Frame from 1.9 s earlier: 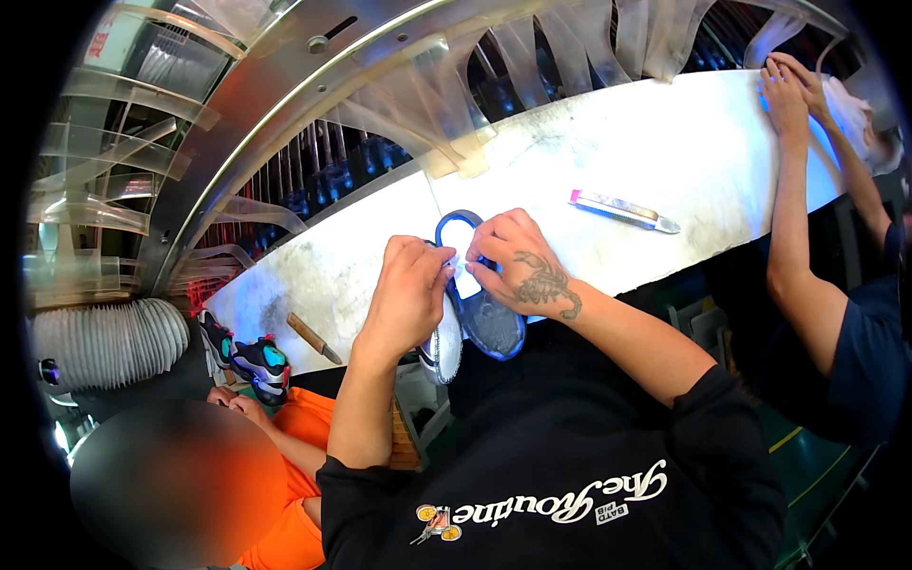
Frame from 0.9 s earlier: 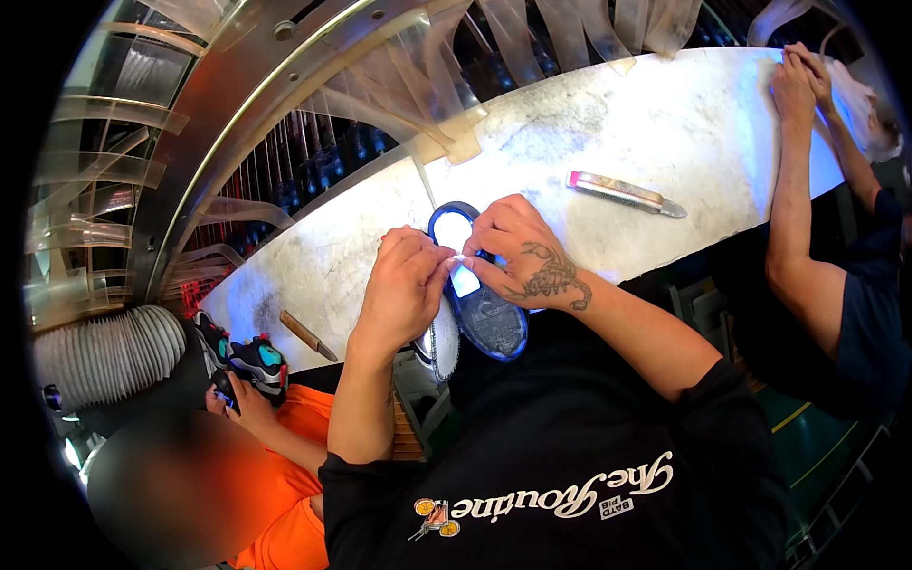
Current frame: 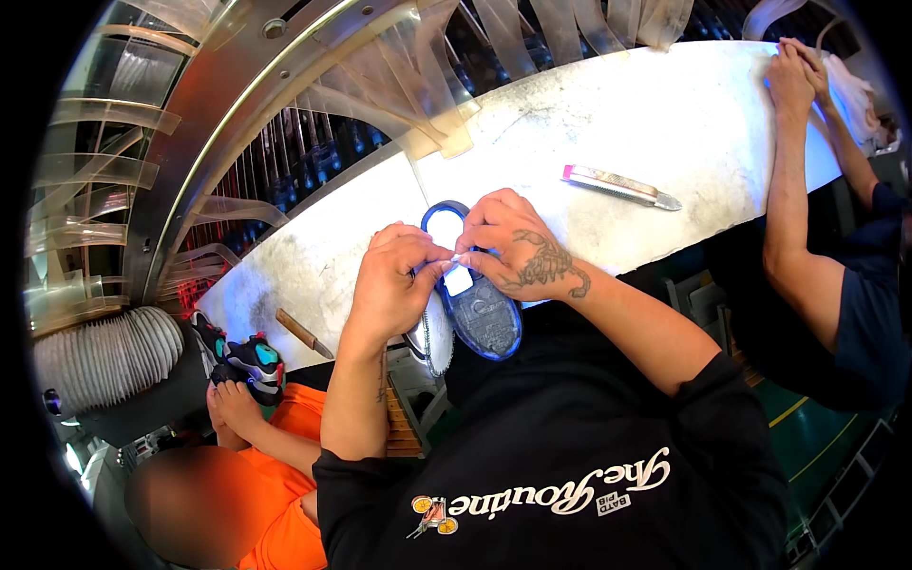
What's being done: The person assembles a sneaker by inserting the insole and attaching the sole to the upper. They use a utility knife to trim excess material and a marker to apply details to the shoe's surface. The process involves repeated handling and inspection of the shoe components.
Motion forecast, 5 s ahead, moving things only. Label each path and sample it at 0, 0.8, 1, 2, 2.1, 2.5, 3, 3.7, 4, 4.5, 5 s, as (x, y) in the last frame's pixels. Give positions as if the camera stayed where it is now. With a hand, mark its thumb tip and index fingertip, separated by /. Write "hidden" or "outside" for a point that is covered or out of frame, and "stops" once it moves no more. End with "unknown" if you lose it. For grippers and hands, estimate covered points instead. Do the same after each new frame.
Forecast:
black and silver sneaker upper on teal last: (435, 333) (435, 333) (435, 333) (435, 333) (408, 299) (459, 316) (468, 317) (467, 317) (465, 314) (465, 318) (476, 319)
black and blue shoe sole: (472, 288) (472, 288) (472, 288) (472, 288) (466, 279) (483, 418) (499, 399) (494, 392) (489, 388) (493, 401) (497, 387)
left hand: (443, 266)/(446, 257) (444, 267)/(447, 259) (444, 265)/(446, 257) (439, 349)/(402, 335) (447, 353)/(413, 340) (467, 373)/(452, 330) (518, 408)/(483, 382) (511, 399)/(476, 384) (505, 394)/(468, 383) (529, 401)/(477, 373) (519, 387)/(475, 380)
right hand: (467, 262)/(464, 252) (467, 264)/(464, 254) (468, 263)/(465, 255) (518, 343)/(503, 309) (520, 348)/(510, 329) (513, 402)/(501, 383) (525, 392)/(530, 372) (512, 393)/(525, 376) (505, 390)/(521, 375) (536, 370)/(510, 331) (517, 394)/(515, 333)

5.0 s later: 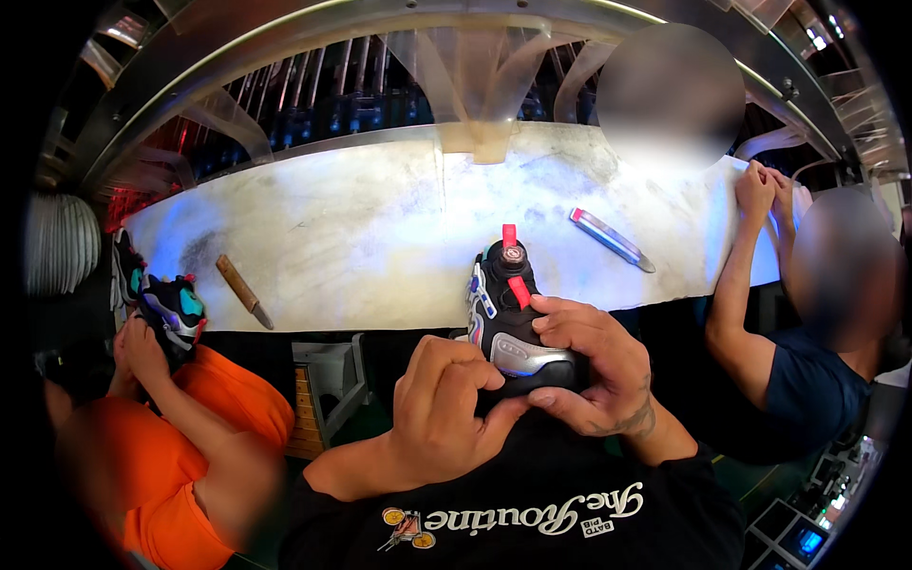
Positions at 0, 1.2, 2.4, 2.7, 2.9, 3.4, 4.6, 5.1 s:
black and silver sneaker upper on teal last: (510, 313) (538, 315) (538, 317) (537, 317) (544, 309) (548, 306) (554, 323) (542, 355)
black and blue shoe sole: (530, 380) (549, 374) (553, 380) (548, 378) (549, 367) (552, 359) (553, 368) (542, 396)
left hand: (516, 392)/(494, 375) (554, 391)/(524, 372) (554, 392)/(534, 381) (551, 386)/(535, 373) (553, 377)/(538, 360) (550, 365)/(532, 351) (565, 356)/(552, 295) (555, 369)/(547, 310)
right hand: (526, 396)/(546, 333) (610, 380)/(593, 324) (569, 391)/(582, 332) (567, 389)/(581, 333) (564, 380)/(589, 327) (579, 362)/(599, 321) (598, 370)/(597, 301) (602, 372)/(592, 320)

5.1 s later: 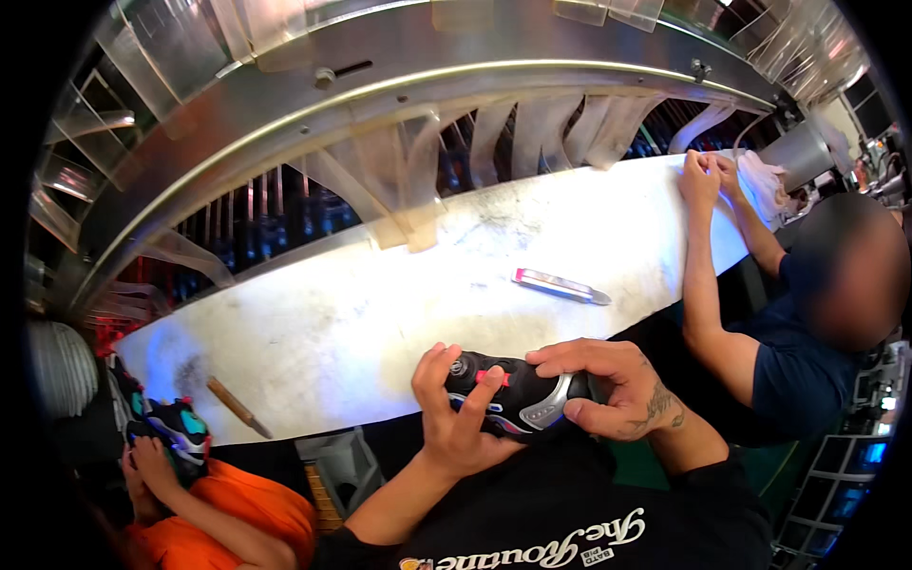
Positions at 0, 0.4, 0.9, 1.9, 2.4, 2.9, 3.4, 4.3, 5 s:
black and silver sneaker upper on teal last: (506, 392) (447, 364) (464, 384) (422, 375) (412, 366) (397, 370) (389, 357) (356, 344) (358, 346)
black and blue shoe sole: (516, 432) (448, 438) (469, 460) (429, 446) (410, 448) (394, 434) (384, 408) (336, 381) (337, 389)
left hand: (531, 396)/(498, 348) (464, 461)/(427, 381) (491, 486)/(453, 412) (416, 445)/(390, 409) (442, 466)/(391, 411) (412, 440)/(365, 410) (389, 416)/(337, 370) (343, 365)/(299, 335) (345, 376)/(309, 344)
right hand: (570, 393)/(543, 347) (482, 438)/(473, 390) (491, 458)/(505, 449) (437, 457)/(440, 425) (437, 446)/(440, 423) (421, 433)/(423, 397) (413, 416)/(418, 388) (379, 378)/(393, 336) (382, 391)/(397, 346)

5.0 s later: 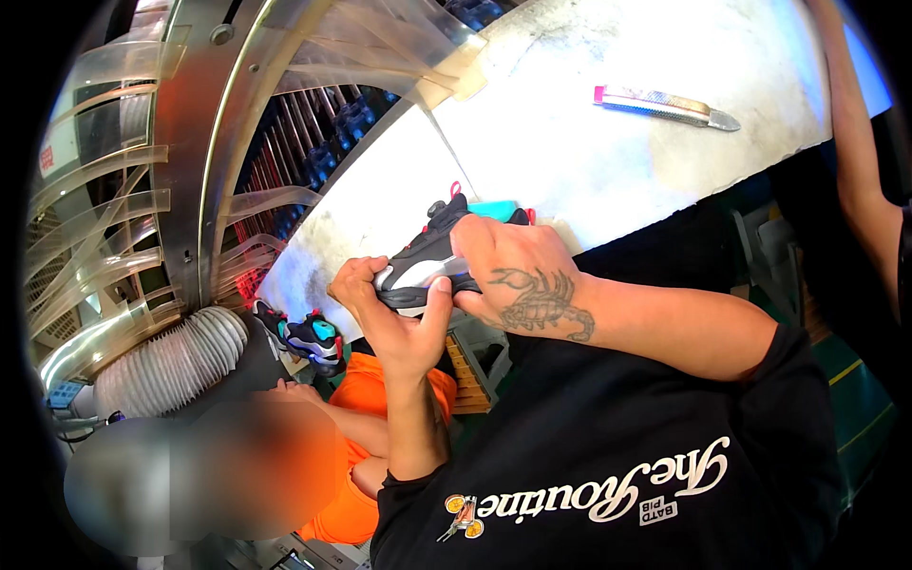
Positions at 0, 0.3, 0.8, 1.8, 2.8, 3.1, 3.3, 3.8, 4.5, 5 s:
black and silver sneaker upper on teal last: (435, 249) (473, 237) (486, 193) (446, 251) (419, 266) (401, 215) (402, 209) (399, 222) (398, 232) (396, 235)
black and blue shoe sole: (416, 296) (492, 291) (505, 275) (489, 318) (451, 303) (428, 251) (425, 244) (427, 272) (412, 278) (416, 292)
left hand: (430, 279)/(385, 258) (420, 268)/(407, 248) (506, 305)/(440, 280) (484, 346)/(478, 282) (469, 351)/(401, 293) (379, 309)/(360, 233) (370, 303)/(358, 228) (389, 339)/(358, 279) (367, 345)/(347, 296) (346, 333)/(360, 315)
right hand: (465, 293)/(471, 245) (496, 238)/(498, 195) (441, 136)/(450, 150) (388, 222)/(408, 206) (358, 229)/(383, 205) (328, 175)/(360, 169) (329, 165)/(365, 161) (484, 273)/(473, 209) (515, 305)/(490, 241) (496, 311)/(464, 248)

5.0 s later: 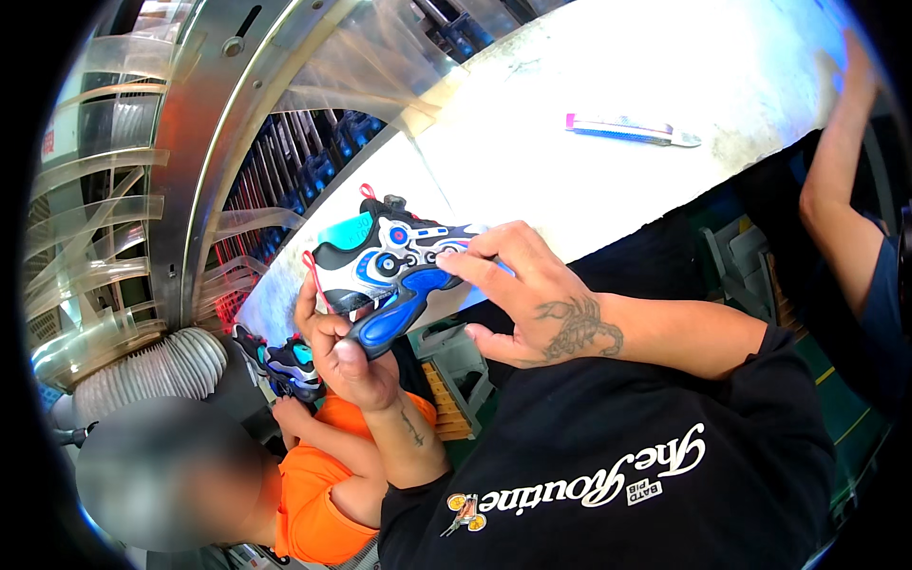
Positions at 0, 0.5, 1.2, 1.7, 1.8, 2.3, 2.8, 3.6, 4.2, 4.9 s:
black and silver sneaker upper on teal last: (385, 254) (409, 278) (415, 273) (419, 274) (424, 274) (440, 282) (430, 287) (425, 285) (435, 287) (439, 289)
black and blue shoe sole: (403, 308) (417, 349) (420, 345) (427, 343) (434, 339) (452, 348) (441, 354) (437, 352) (445, 354) (446, 355)
utility knife with red end: (631, 130) (631, 130) (631, 130) (631, 130) (631, 130) (565, 161) (529, 289) (537, 302) (537, 299) (527, 286)
left hand: (335, 348)/(347, 332) (408, 372)/(378, 338) (426, 362)/(383, 323) (432, 348)/(385, 321) (435, 349)/(387, 322) (455, 355)/(402, 333) (449, 355)/(392, 344) (447, 356)/(385, 330) (464, 351)/(390, 328) (460, 350)/(391, 332)
right hand: (480, 326)/(450, 263) (493, 332)/(458, 284) (498, 333)/(462, 317) (499, 313)/(483, 295) (519, 261)/(512, 229) (578, 171)/(580, 165) (539, 308)/(527, 284) (550, 315)/(540, 300) (555, 314)/(544, 301) (537, 296)/(543, 289)

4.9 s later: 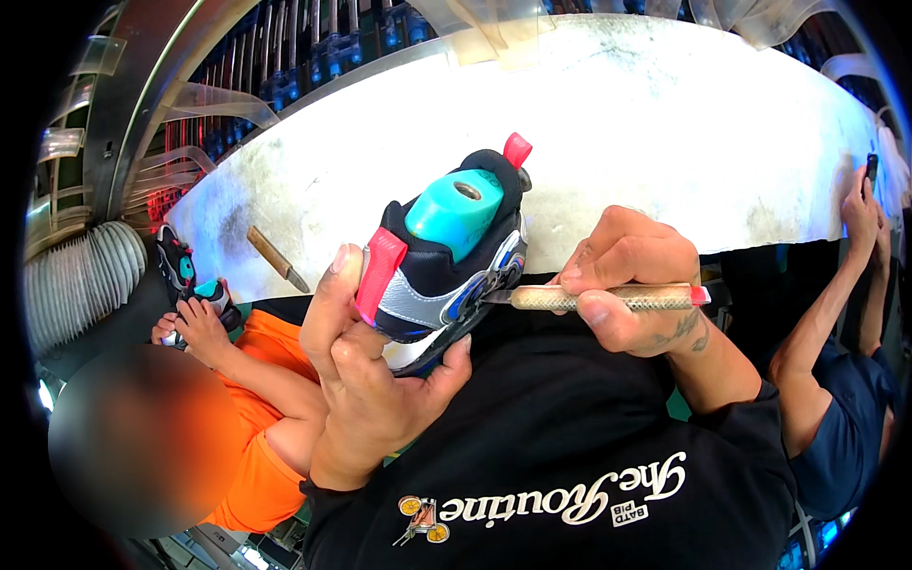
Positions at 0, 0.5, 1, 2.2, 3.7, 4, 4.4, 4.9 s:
black and silver sneaker upper on teal last: (449, 256) (432, 232) (404, 192) (495, 231) (513, 281) (528, 285) (425, 284) (434, 279)
black and blue shoe sole: (439, 342) (428, 326) (413, 272) (488, 345) (491, 376) (490, 378) (462, 355) (444, 374)
utility knife with red end: (593, 298) (596, 280) (574, 390) (635, 154) stops
left hand: (445, 333)/(382, 303) (437, 326)/(369, 284) (398, 310)/(341, 274) (523, 375)/(472, 311) (529, 376)/(467, 333) (542, 373)/(494, 341) (462, 380)/(340, 337) (491, 400)/(409, 284)
right hand: (572, 302)/(580, 297) (585, 277)/(588, 276) (569, 452)/(573, 407) (523, 344)/(514, 317) (520, 403)/(501, 223) (517, 396)/(509, 232) (496, 368)/(477, 255) (476, 364)/(459, 336)

